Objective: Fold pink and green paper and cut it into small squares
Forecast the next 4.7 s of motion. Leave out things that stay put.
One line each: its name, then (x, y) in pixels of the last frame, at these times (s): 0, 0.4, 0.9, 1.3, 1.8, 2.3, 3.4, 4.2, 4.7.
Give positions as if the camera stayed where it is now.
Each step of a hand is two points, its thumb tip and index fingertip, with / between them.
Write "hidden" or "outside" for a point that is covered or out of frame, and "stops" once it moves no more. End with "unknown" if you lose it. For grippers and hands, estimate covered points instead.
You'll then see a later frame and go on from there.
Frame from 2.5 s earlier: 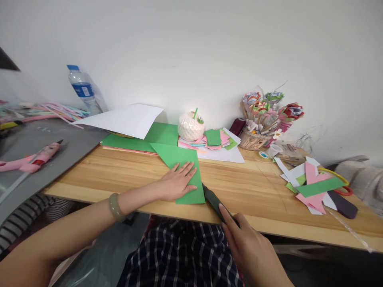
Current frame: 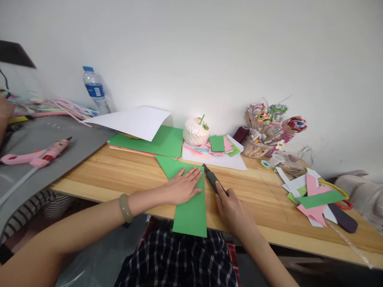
green paper sheet: (191, 192) (190, 191) (190, 191) (194, 191) (192, 190) (191, 190) (205, 193) (205, 190) (195, 201)
dark green utility knife: (214, 183) (231, 183) (243, 194) stops
long green paper strip: hidden hidden hidden (219, 212) (290, 182) (279, 182) stops
left hand: (202, 190)/(203, 174) (202, 191)/(203, 174) (202, 188)/(203, 174) (201, 182)/(202, 172) (188, 172)/(193, 167) (183, 182)/(189, 166) (198, 174)/(194, 177) (189, 218)/(195, 228) (168, 228)/(164, 228)
right hand: (219, 196)/(217, 183) (237, 198)/(234, 185) (200, 229)/(190, 212) (238, 216)/(234, 217) (303, 189)/(307, 187) (301, 181)/(320, 174) (226, 206)/(228, 191) (229, 214)/(227, 193) (234, 227)/(217, 216)

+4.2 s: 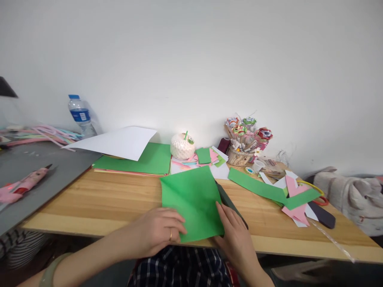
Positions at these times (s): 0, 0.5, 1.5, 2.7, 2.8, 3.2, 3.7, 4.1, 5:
green paper sheet: (191, 204) (183, 217) (180, 218) (188, 208) (187, 211) (184, 214) (184, 215) stops
left hand: (175, 236)/(182, 247) (154, 251)/(150, 253) (145, 225)/(139, 242) (158, 214)/(161, 219) (157, 213)/(158, 210) (153, 217)/(162, 215) (152, 217)/(161, 212) stops
right hand: (218, 227)/(214, 204) (224, 240)/(206, 230) (220, 232)/(220, 239) (215, 216)/(216, 222) (214, 216)/(217, 217) (212, 218)/(211, 213) (213, 220)/(209, 210) (211, 218)/(208, 215) (213, 220)/(210, 214)

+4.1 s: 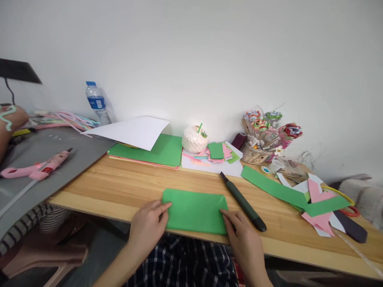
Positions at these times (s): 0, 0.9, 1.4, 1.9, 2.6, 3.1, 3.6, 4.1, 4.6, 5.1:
green paper sheet: (195, 211) (195, 212) (195, 212) (196, 211) (195, 213) (192, 214) (196, 218) (199, 218) (199, 219) (202, 219)
left hand: (164, 209)/(172, 204) (164, 208)/(171, 201) (164, 208)/(172, 202) (163, 208)/(172, 202) (165, 206)/(170, 203) (201, 204)/(199, 196) (204, 203)/(197, 200) (205, 205)/(194, 200) (204, 208)/(194, 203) (206, 208)/(197, 205)
right hand: (224, 216)/(219, 212) (226, 218)/(221, 211) (227, 219)/(223, 211) (227, 220)/(224, 210) (226, 219)/(223, 209) (225, 218)/(224, 211) (230, 199)/(226, 203) (233, 197)/(230, 205) (234, 199)/(230, 201) (239, 199)/(235, 195)

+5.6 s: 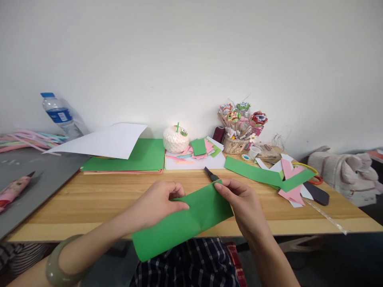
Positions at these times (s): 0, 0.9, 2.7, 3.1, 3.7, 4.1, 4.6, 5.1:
green paper sheet: (184, 221) (195, 208) (206, 206) (204, 204) (192, 211) (182, 192) (177, 194) (176, 194)
left hand: (188, 205)/(177, 205) (179, 200)/(169, 201) (167, 195)/(167, 194) (164, 195)/(165, 194) (145, 191)/(142, 193) (144, 179)/(145, 179) (144, 204)/(147, 207) (143, 209)/(145, 212)
right hand: (214, 185)/(214, 188) (227, 184)/(227, 184) (247, 183)/(246, 186) (248, 185)/(247, 189) (241, 195)/(243, 194) (226, 183)/(224, 184) (209, 208)/(205, 210) (211, 212)/(204, 212)

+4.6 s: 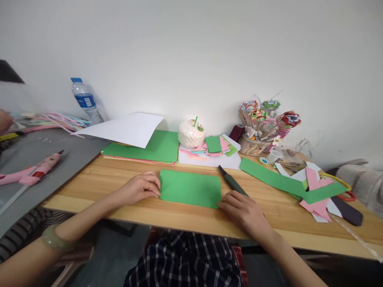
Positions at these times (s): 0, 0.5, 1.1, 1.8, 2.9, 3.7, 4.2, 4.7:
green paper sheet: (190, 189) (189, 188) (191, 188) (189, 188) (192, 188) (183, 217) (202, 233) (200, 236)
left hand: (159, 194)/(160, 197) (157, 199)/(158, 201) (184, 192)/(178, 190) (186, 188)/(194, 181) (186, 189)/(190, 174) (198, 188)/(200, 183) (205, 190)/(201, 183) (207, 188)/(207, 190)
right hand: (224, 208)/(218, 209) (225, 212)/(216, 210) (222, 206)/(219, 213) (194, 191)/(191, 180) (220, 186)/(214, 175) (217, 193)/(214, 181) (213, 193)/(214, 199) (212, 192)/(209, 194)

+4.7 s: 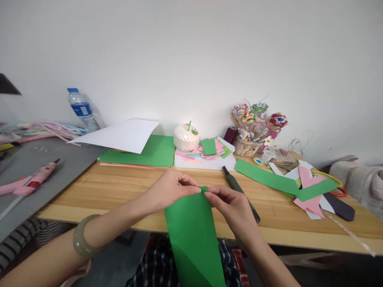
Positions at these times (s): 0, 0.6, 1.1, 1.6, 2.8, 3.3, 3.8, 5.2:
green paper sheet: (193, 238) (192, 239) (193, 240) (184, 221) (179, 205) (181, 202) (180, 202) (178, 204)
left hand: (200, 190)/(200, 192) (199, 192)/(201, 193) (200, 192)/(201, 194) (196, 189)/(204, 183) (199, 193)/(197, 175) (182, 211)/(185, 188) (162, 231)/(171, 204) (148, 231)/(164, 212)
right hand: (204, 193)/(202, 196) (204, 194)/(201, 195) (204, 193)/(204, 196) (201, 177)/(202, 174) (204, 179)/(207, 174) unknown

